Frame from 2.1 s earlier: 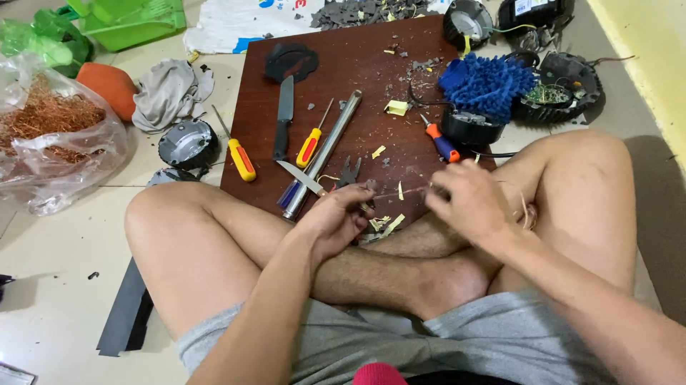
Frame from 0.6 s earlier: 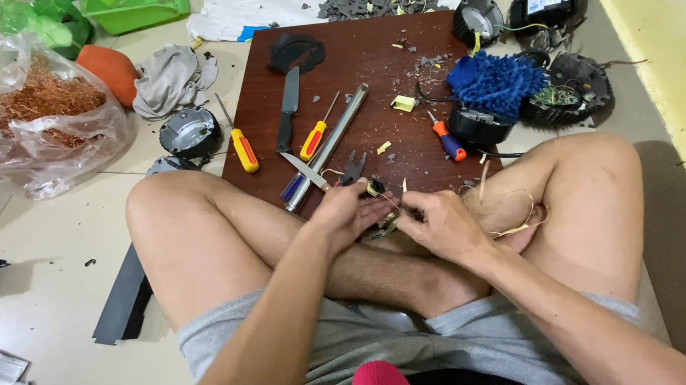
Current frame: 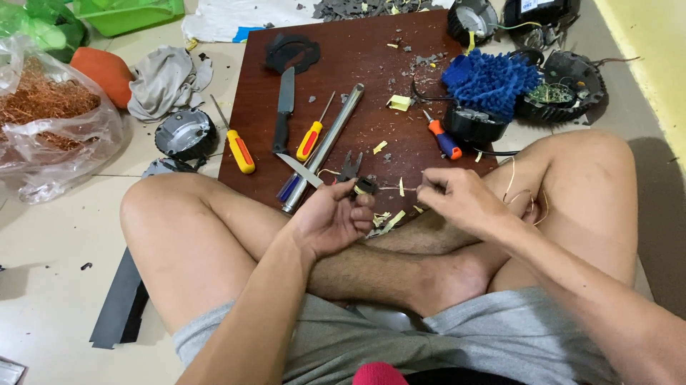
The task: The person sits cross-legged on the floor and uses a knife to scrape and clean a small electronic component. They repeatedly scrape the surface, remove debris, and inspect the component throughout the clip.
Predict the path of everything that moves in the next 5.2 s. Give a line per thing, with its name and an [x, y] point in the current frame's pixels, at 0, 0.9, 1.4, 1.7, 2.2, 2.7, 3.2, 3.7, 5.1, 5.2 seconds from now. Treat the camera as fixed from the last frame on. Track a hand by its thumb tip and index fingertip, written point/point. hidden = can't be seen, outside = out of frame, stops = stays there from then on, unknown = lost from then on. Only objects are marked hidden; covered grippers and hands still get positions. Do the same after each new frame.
small black coil component with yellow tape: [366, 187] hidden hidden [351, 181] [371, 189] [382, 198] [392, 199] [366, 186] [353, 181] [352, 184]
thin copper wire strand: [512, 198] [501, 188] [411, 200] [466, 201] [465, 186] [473, 187] [483, 182] [468, 184] [449, 184] [441, 187]
left hand: [351, 178]/[361, 192] [380, 195]/[367, 218] [328, 177]/[336, 183] [337, 175]/[346, 186] [357, 165]/[367, 187] [399, 213]/[392, 192] [397, 208]/[386, 200] [355, 170]/[356, 184] [343, 170]/[347, 181] [342, 172]/[346, 183]
right hand: [421, 195]/[430, 206] [411, 167]/[420, 179] [425, 215]/[439, 214] [448, 165]/[448, 166] [385, 188]/[386, 202] [395, 194]/[406, 207] [403, 199]/[426, 204] [392, 199]/[382, 210] [385, 216]/[395, 236] [369, 224]/[390, 241]

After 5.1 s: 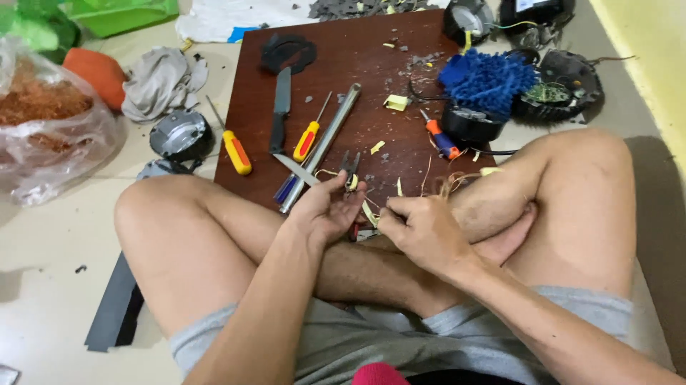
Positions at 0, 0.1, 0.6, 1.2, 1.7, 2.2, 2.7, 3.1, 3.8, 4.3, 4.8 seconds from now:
small black coil component with yellow tape: [352, 182] [351, 184] [369, 192] [382, 199] [360, 189] [382, 208] [371, 193] [372, 193] [383, 194] [389, 195] [431, 150]
thin copper wire strand: [447, 184] [439, 187] [446, 142] [411, 158] [415, 179] [404, 173] [399, 175] [398, 170] [411, 189] stops
left hand: [341, 170]/[345, 182] [340, 172]/[344, 183] [367, 177]/[358, 186] [380, 193]/[369, 196] [352, 175]/[353, 185] [382, 201]/[377, 204] [363, 180]/[362, 193] [362, 180]/[363, 191] [372, 191]/[375, 191] [377, 185]/[382, 197] [338, 164]/[301, 164]
right hand: [384, 217]/[394, 236] [368, 225]/[389, 241] [381, 188]/[388, 159] [394, 196]/[400, 205] [361, 220]/[363, 221] [405, 181]/[421, 194] [384, 216]/[403, 225] [388, 220]/[407, 225] [397, 204]/[397, 188] [403, 184]/[402, 178] [434, 147]/[433, 145]

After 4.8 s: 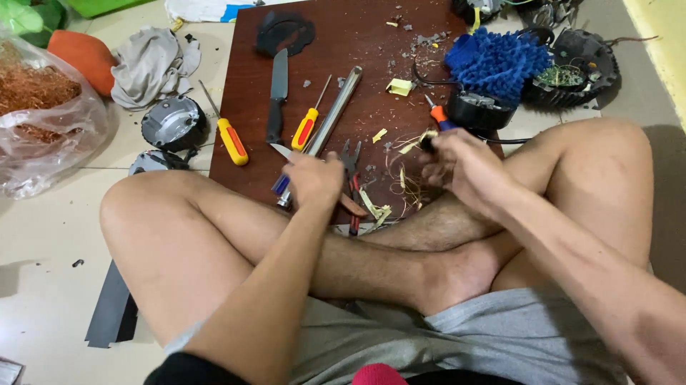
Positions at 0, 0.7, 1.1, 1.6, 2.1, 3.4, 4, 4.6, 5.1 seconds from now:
small black coil component with yellow tape: [430, 141] [440, 145] [440, 162] [442, 160] [443, 163] [439, 171] stops
wooden-handled knife: [316, 176] [360, 187] [401, 208] [407, 212] [406, 215] [414, 215] [417, 240] [413, 240] [438, 239]
thin copper wire strand: [407, 176] [398, 173] [396, 166] [398, 164] [398, 166] [399, 162] [395, 159] [395, 159] [393, 166]
left hand: [333, 156]/[294, 156] [378, 173]/[359, 163] [412, 188]/[411, 196] [410, 209]/[417, 211] [410, 211]/[415, 213] [427, 192]/[425, 197] [428, 172]/[441, 190] [421, 172]/[436, 189] [424, 174]/[429, 177]
right hand: [433, 138]/[432, 135] [454, 137]/[442, 141] [451, 156]/[437, 161] [451, 146]/[437, 157] [452, 145]/[442, 161] [438, 155]/[432, 168] [441, 156]/[437, 174] [449, 158]/[433, 173] [434, 159]/[421, 163]

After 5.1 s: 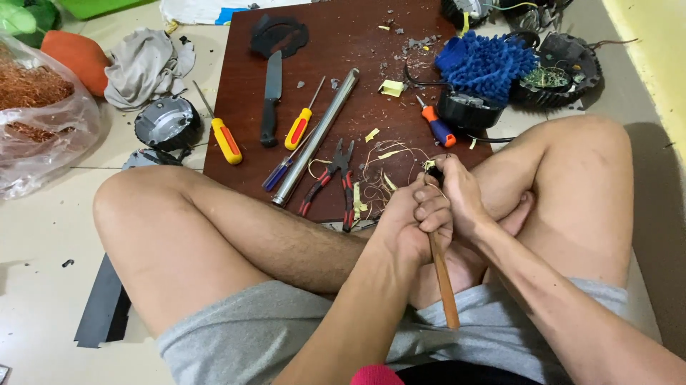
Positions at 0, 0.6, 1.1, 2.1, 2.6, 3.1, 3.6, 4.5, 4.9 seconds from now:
small black coil component with yellow tape: [433, 168] [435, 169] [428, 187] [425, 174] [421, 170] [426, 169] [437, 174] [426, 173] [431, 169]
wooden-handled knife: [434, 237] [417, 241] [404, 211] [392, 211] [385, 208] [396, 212] [358, 192] [387, 190] [377, 204]
thin copper wire strand: [390, 166] [388, 164] [393, 150] [403, 155] [403, 153] [395, 154] [397, 172] [414, 153] [409, 154]
left hand: [421, 174]/[426, 177] [421, 167]/[437, 183] [402, 145]/[392, 146] [401, 168]/[395, 173] [398, 159]/[396, 168] [391, 161]/[396, 168] [353, 157]/[350, 161] [408, 173]/[404, 172] [412, 180]/[398, 177]
right hand: [431, 159]/[418, 163] [437, 160]/[423, 180] [432, 171]/[421, 176] [426, 161]/[426, 162] [424, 170]/[429, 164] [439, 166]/[430, 156] [445, 169]/[439, 163] [440, 165]/[437, 164] [447, 162]/[442, 166]

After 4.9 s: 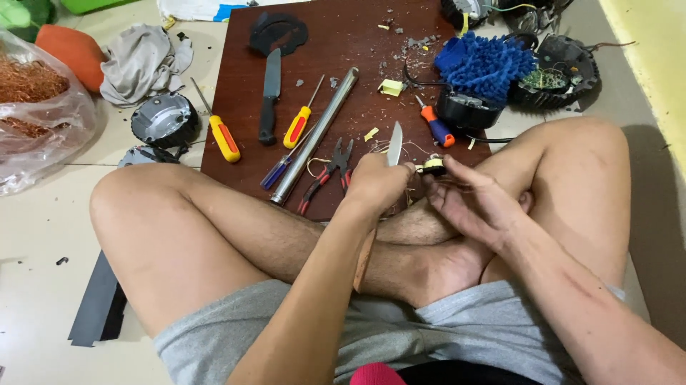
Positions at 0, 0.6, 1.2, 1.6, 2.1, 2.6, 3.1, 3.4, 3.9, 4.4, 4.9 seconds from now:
small black coil component with yellow tape: [433, 167] [421, 170] [427, 174] [436, 165] [443, 156] [443, 150] [450, 149] [449, 149] [458, 148] [451, 154] [442, 148]
wooden-handled knife: [378, 201] [373, 205] [390, 211] [399, 214] [394, 210] [392, 206] [391, 211] [395, 212] [383, 213] [390, 210] [402, 211]
thin copper wire strand: [412, 152] [400, 152] [388, 152] [387, 154] [386, 153] [385, 151] [387, 151] [391, 151] [410, 150] [413, 152] [400, 147]
left hand: [414, 177]/[400, 175] [401, 165]/[403, 181] [414, 170]/[414, 186] [420, 176]/[431, 187] [416, 175]/[404, 182] [414, 177]/[400, 181] [418, 182]/[403, 187] [420, 186]/[409, 192] [404, 192]/[394, 199] [413, 187]/[400, 192] [429, 188]/[416, 193]
right hand: [449, 160]/[444, 165] [409, 197]/[400, 157] [430, 187]/[419, 168] [434, 161]/[431, 149] [445, 156]/[441, 143] [448, 146]/[446, 154] [456, 137]/[452, 144] [459, 137]/[449, 145] [466, 133]/[456, 155] [462, 130]/[448, 144] [447, 138]/[447, 141]

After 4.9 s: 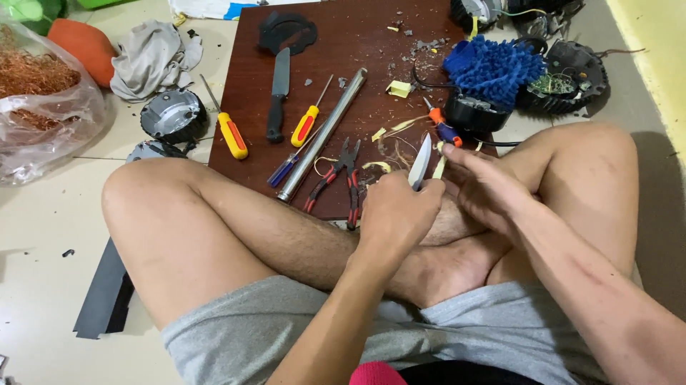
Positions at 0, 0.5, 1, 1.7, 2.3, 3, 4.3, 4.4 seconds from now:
small black coil component with yellow tape: [444, 150] [455, 151] [469, 155] [463, 169] [422, 187] [424, 186] [442, 165] [437, 166]
wooden-handled knife: [405, 212] [410, 212] [382, 218] [328, 194] [351, 205] [384, 208] [385, 229] [385, 218]
thin copper wire strand: [402, 148] [409, 148] [417, 151] [415, 160] [415, 156] [424, 153] [415, 143] [414, 146]
long yellow tape strip: [438, 168] [449, 167] [437, 180] [400, 170] [394, 181] hidden [310, 186] [310, 186]
left hand: [432, 189]/[418, 194] [437, 193]/[426, 200] [401, 207]/[390, 208] [342, 169]/[335, 181] [391, 168]/[376, 163] [429, 182]/[418, 179] [431, 180]/[410, 186] [438, 180]/[416, 178]
right hand: [449, 139]/[449, 142] [464, 132]/[452, 148] [484, 140]/[452, 153] [458, 162]/[461, 176] [429, 199]/[426, 197] [426, 196]/[423, 190] [455, 154]/[443, 151] [450, 154]/[441, 157]

